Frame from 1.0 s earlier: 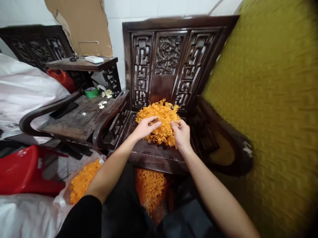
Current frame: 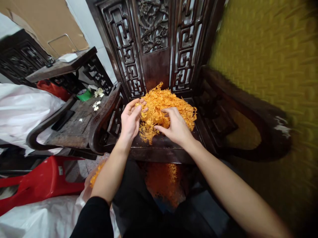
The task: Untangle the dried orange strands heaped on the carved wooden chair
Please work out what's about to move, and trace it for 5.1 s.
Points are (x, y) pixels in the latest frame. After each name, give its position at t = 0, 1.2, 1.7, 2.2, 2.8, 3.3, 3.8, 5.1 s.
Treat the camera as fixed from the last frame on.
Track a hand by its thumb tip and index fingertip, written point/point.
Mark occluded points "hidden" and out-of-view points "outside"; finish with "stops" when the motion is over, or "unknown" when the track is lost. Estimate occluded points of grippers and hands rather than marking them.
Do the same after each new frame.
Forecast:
small tangled bunch of orange strands: (148, 126) (160, 130) (162, 135) (158, 133) (162, 135) (165, 135) (163, 139) (163, 145)
left hand: (141, 105)/(140, 100) (161, 122)/(159, 119) (162, 123)/(161, 118) (155, 115)/(153, 116) (163, 114)/(159, 118) (158, 115)/(154, 118) (159, 115)/(159, 116) (166, 122)/(162, 134)
right hand: (156, 126)/(159, 113) (159, 118)/(161, 117) (161, 120)/(164, 117) (158, 120)/(160, 115) (162, 112)/(161, 116) (169, 106)/(169, 108) (175, 106)/(174, 105) (193, 92)/(186, 103)

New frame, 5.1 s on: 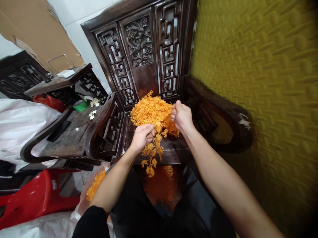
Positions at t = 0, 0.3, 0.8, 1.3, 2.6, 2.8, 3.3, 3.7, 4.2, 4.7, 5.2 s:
small tangled bunch of orange strands: (155, 145) (151, 144) (153, 144) (149, 144) (140, 138) (143, 132) (157, 131) (155, 143) (147, 144) (144, 150) (147, 152)
left hand: (155, 124)/(153, 135) (152, 122)/(151, 132) (150, 124)/(148, 136) (149, 123)/(146, 134) (124, 115)/(123, 119) (130, 114)/(131, 116) (158, 128)/(154, 120) (158, 127)/(156, 131) (153, 133)/(150, 138) (144, 134)/(137, 139) (148, 138)/(144, 143)
right hand: (176, 98)/(172, 107) (158, 115)/(154, 111) (172, 105)/(170, 109) (157, 111)/(157, 119) (146, 151)/(138, 140) (148, 132)/(147, 133) (157, 114)/(162, 122) (162, 110)/(162, 119) (156, 118)/(153, 123) (176, 102)/(172, 110) (171, 102)/(172, 111)

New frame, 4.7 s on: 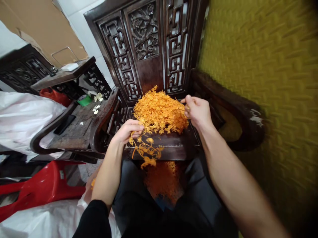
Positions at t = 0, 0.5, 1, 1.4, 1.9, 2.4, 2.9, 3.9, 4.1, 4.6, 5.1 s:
small tangled bunch of orange strands: (147, 145) (150, 147) (152, 137) (150, 142) (152, 126) (153, 129) (155, 123) (149, 123) (152, 127) (154, 125) (137, 135)
left hand: (147, 129)/(140, 134) (151, 133)/(147, 138) (151, 123)/(148, 130) (151, 123)/(149, 129) (148, 115)/(146, 115) (149, 117)/(146, 118) unknown
right hand: (182, 97)/(177, 106) (176, 97)/(177, 106) (180, 96)/(177, 103) (184, 95)/(181, 103) (153, 120)/(152, 114) (157, 118)/(159, 122) (177, 110)/(177, 110) (157, 123)/(156, 123) (166, 114)/(162, 108) (160, 114)/(160, 119) (177, 106)/(175, 108)

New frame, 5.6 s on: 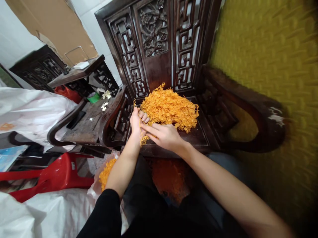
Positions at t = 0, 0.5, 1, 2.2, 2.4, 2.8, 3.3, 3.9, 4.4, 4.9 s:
small tangled bunch of orange strands: (143, 132) (160, 129) (167, 132) (167, 129) (161, 127) (160, 122) (159, 121) (162, 133) (162, 134) (159, 139)
left hand: (135, 104)/(140, 110) (158, 112)/(147, 101) (164, 120)/(159, 123) (165, 118)/(164, 119) (161, 113)/(158, 113) (151, 110)/(151, 112) (145, 105)/(145, 109) (161, 121)/(157, 122) (159, 123)/(157, 122) (161, 123)/(155, 124)
right hand: (148, 134)/(143, 125) (163, 113)/(164, 117) (184, 100)/(177, 103) (166, 117)/(165, 116) (164, 119)/(163, 115) (170, 120)/(169, 121) (183, 106)/(179, 105) (167, 114)/(168, 114) (175, 109)/(174, 114) (209, 90)/(206, 99)

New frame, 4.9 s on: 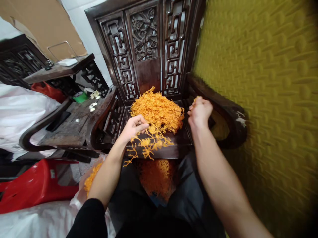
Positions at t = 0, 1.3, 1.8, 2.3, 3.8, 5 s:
small tangled bunch of orange strands: (149, 140) (149, 125) (148, 128) (145, 117) (145, 128) (144, 126)
left hand: (152, 125)/(146, 126) (139, 115)/(136, 118) (145, 115)/(140, 118) unknown

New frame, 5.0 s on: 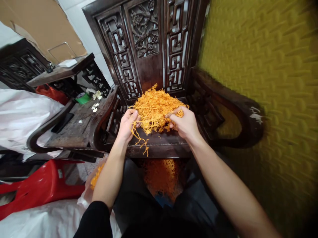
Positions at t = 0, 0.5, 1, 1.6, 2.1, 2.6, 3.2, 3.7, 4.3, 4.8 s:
small tangled bunch of orange strands: (148, 126) (148, 127) (144, 122) (146, 126) (154, 123) (152, 126) (148, 117) (143, 120) (145, 123) (147, 123)
left hand: (139, 112)/(135, 115) (143, 112)/(139, 115) (137, 110)/(133, 115) (139, 111)/(135, 115) (137, 109)/(134, 113) (139, 108)/(135, 114) (131, 104)/(130, 108) (126, 104)/(123, 109) (133, 106)/(130, 113) (132, 111)/(130, 116)
right hand: (168, 116)/(172, 114) (163, 112)/(163, 116) (202, 95)/(200, 102) (153, 123)/(157, 121) (178, 105)/(179, 110) (167, 115)/(162, 119) (162, 125)/(166, 127) (171, 122)/(172, 121) (145, 133)/(147, 126) (149, 122)/(150, 127)

